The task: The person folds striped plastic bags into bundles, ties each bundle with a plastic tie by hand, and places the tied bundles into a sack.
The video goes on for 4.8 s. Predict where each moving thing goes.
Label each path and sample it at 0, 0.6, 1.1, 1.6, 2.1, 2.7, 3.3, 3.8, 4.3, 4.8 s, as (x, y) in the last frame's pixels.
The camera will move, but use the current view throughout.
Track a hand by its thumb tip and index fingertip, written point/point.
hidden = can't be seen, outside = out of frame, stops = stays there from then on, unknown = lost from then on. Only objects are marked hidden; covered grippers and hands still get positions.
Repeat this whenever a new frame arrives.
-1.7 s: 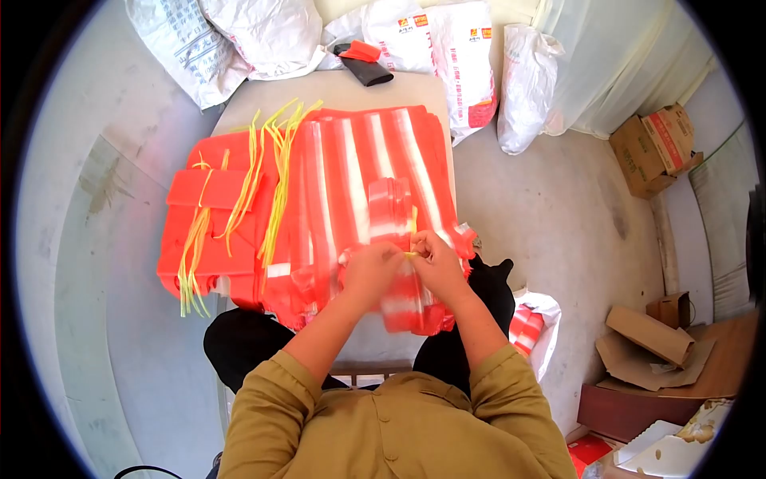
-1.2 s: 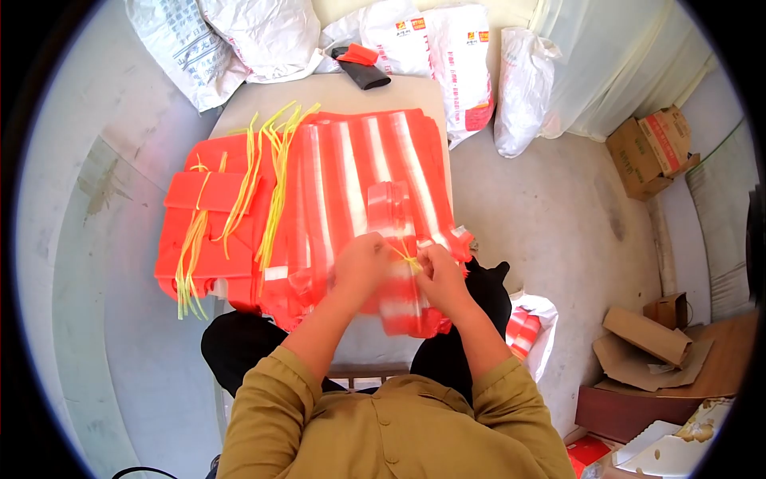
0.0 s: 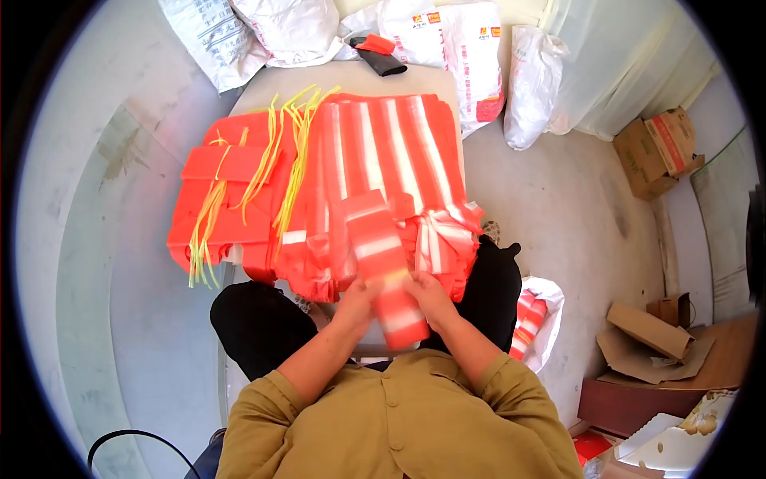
red-and-white striped bag bundle with yellow tie: (383, 268) (382, 279) (523, 245) (514, 323) (511, 328) (519, 319) stops
left hand: (378, 276)/(384, 274) (371, 278)/(381, 276) (464, 261)/(469, 241) (347, 316)/(353, 323) (355, 319)/(356, 323) (357, 326)/(356, 329) (358, 328)/(357, 330) (361, 329)/(360, 328) (358, 329)/(356, 329) (364, 328)/(362, 328)
right hand: (401, 281)/(397, 279) (394, 286)/(392, 279) (515, 284)/(522, 236) (493, 355)/(494, 352) (494, 359)/(507, 352) (501, 329)/(510, 311) (501, 322)/(506, 311) (484, 352)/(484, 353) (481, 348)/(480, 348) (482, 341)/(482, 341)

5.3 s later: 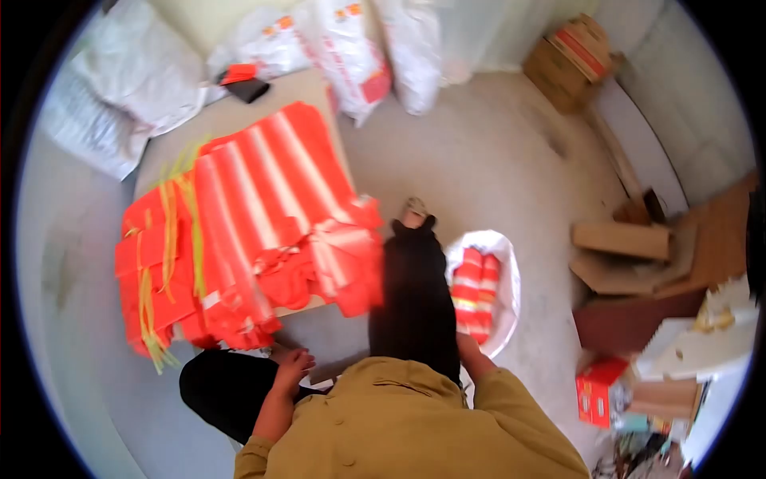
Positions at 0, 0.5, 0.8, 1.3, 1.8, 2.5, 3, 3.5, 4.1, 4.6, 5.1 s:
left hand: (305, 353)/(309, 352) (305, 351)/(309, 350) (304, 351)/(307, 348) (308, 348)/(310, 346) (317, 342)/(321, 343) (311, 342)/(314, 342) (315, 348)/(317, 348) (312, 353)/(314, 353) (315, 355)/(318, 341) (228, 281)/(223, 268) (244, 317)/(230, 284)
right hand: (447, 343)/(448, 341) (450, 352)/(451, 349) (455, 306)/(458, 302) (406, 250)/(413, 239) (418, 246)/(424, 238) (414, 252)/(419, 244) (417, 248)/(421, 240) (424, 249)/(429, 244) (406, 244)/(413, 237) (436, 241)/(441, 236) (432, 240)/(436, 236)

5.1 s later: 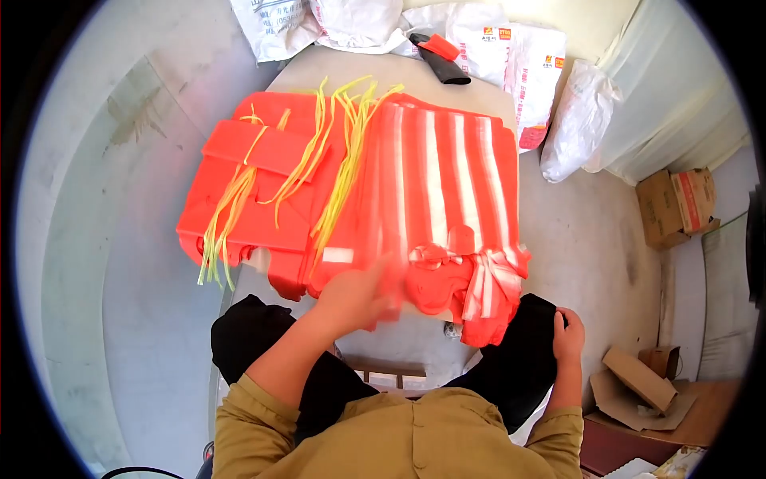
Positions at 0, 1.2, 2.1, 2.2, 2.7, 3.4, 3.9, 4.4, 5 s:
bunch of red-and-white striped plastic bags: (440, 192) (441, 190) (441, 184) (441, 184) (440, 191) (429, 204) (436, 203) stops
left hand: (390, 302)/(387, 258) (405, 339)/(413, 329) (376, 211)/(383, 207) (383, 212)/(380, 206) (382, 241)/(368, 204) (361, 275)/(363, 242) (421, 235)/(414, 221) (412, 253)/(424, 244) (425, 253)/(424, 247)
right hand: (559, 314)/(559, 311) (510, 286)/(507, 272) (474, 238)/(473, 234) (473, 237)/(473, 233) (457, 244)/(457, 239) (437, 285)/(427, 276) (438, 294)/(426, 282) (437, 282)/(432, 271) (498, 261)/(504, 245)

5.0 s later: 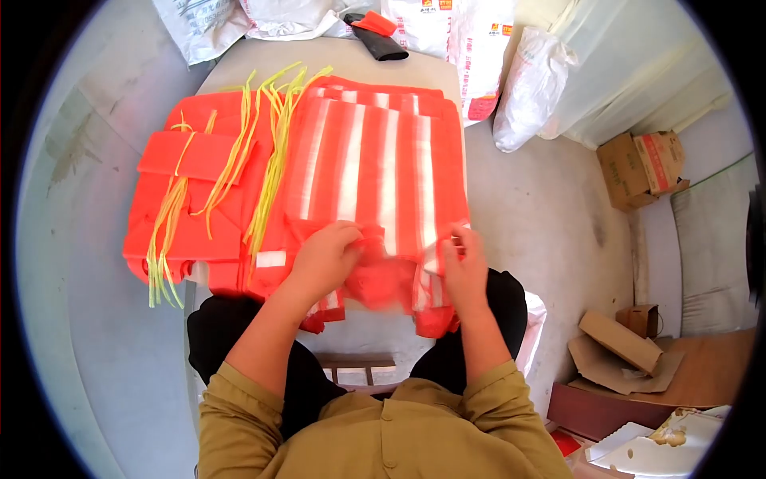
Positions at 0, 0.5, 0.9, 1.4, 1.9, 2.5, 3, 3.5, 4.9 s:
bunch of red-and-white striped plastic bags: (373, 192) (374, 194) (374, 190) (371, 190) (374, 195) (369, 186) (367, 184) stops
left hand: (359, 247)/(357, 240) (358, 241)/(358, 238) (357, 239)/(364, 238) (357, 237)/(363, 235) (355, 265)/(364, 258) (357, 269)/(364, 260) (355, 273)/(361, 264) (357, 269)/(368, 262) (343, 243)/(353, 224)
right hand: (443, 245)/(448, 227) (456, 246)/(464, 221) (459, 211)/(463, 194) (448, 247)/(458, 217) (451, 290)/(443, 279) (410, 262)/(391, 237) (380, 242)/(374, 238) (369, 235)/(374, 224) (384, 248)/(373, 231)

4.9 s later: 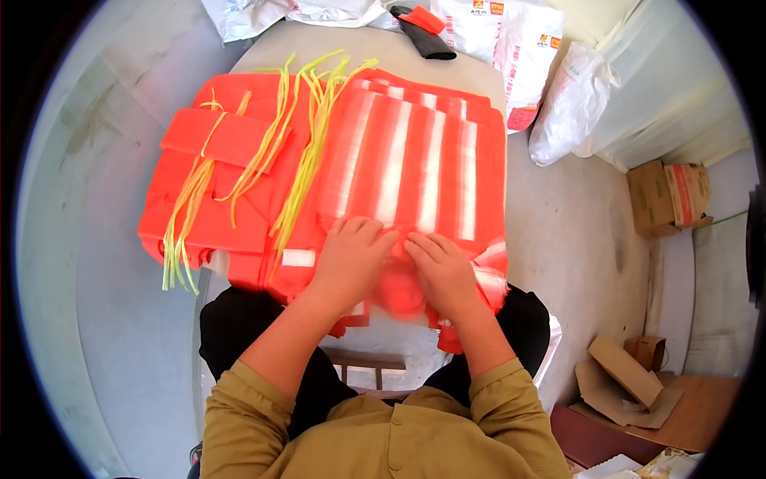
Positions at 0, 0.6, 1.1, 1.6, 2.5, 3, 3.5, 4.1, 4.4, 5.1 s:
bunch of red-and-white striped plastic bags: (410, 186) (403, 220) (397, 216) (396, 217) (399, 241) (399, 240) (416, 244) (417, 243) (416, 242) (424, 250)
left hand: (379, 252)/(392, 233) (349, 286)/(344, 270) (335, 270)/(320, 263) (334, 254)/(323, 259) (342, 264)/(338, 244) (346, 240)/(334, 209) (341, 236)/(339, 211) (341, 242)/(333, 217) (358, 274)/(377, 240) (343, 252)/(340, 239)
right hand: (421, 261)/(411, 242) (435, 291)/(425, 280) (427, 244)/(423, 244) (432, 271)/(428, 256) (461, 256)/(460, 250) (457, 238)/(460, 239) (491, 261)/(498, 238) (491, 267)/(498, 248) (479, 284)/(474, 253) (504, 269)/(500, 260)

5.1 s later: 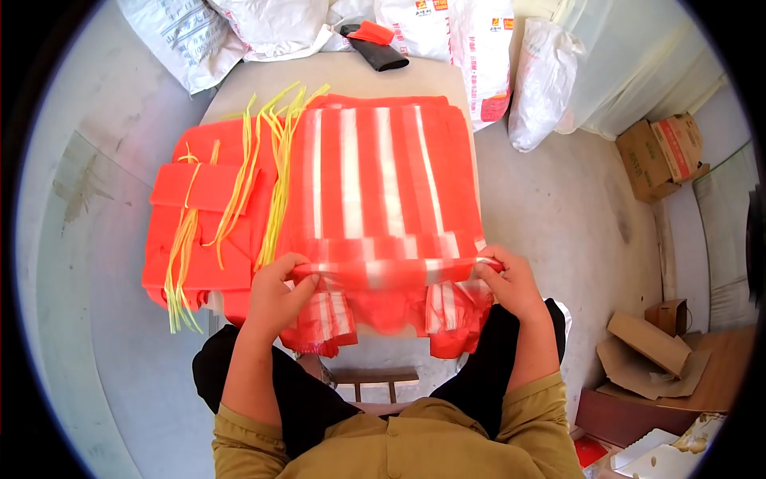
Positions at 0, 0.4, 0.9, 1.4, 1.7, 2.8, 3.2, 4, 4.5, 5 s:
bunch of red-and-white striped plastic bags: (389, 263) (386, 257) (380, 259) (436, 259) (418, 282) (412, 282) (408, 281) (410, 283) (400, 279) (391, 251)
left hand: (312, 278)/(308, 266) (313, 247)/(302, 232) (353, 275)/(368, 248) (377, 297)/(381, 278) (394, 318)/(395, 279) (374, 288)/(388, 280) (361, 289)/(380, 282) (371, 325)/(373, 294) (360, 306)/(364, 281) (338, 314)/(331, 261)
right hand: (479, 267)/(474, 259) (463, 247)/(472, 217) (438, 275)/(433, 239) (499, 239)/(525, 217) (463, 242)/(471, 218) (418, 322)/(393, 298) (401, 305)/(390, 297) (400, 310)/(385, 305) (422, 325)/(415, 320) (400, 318)/(381, 288)

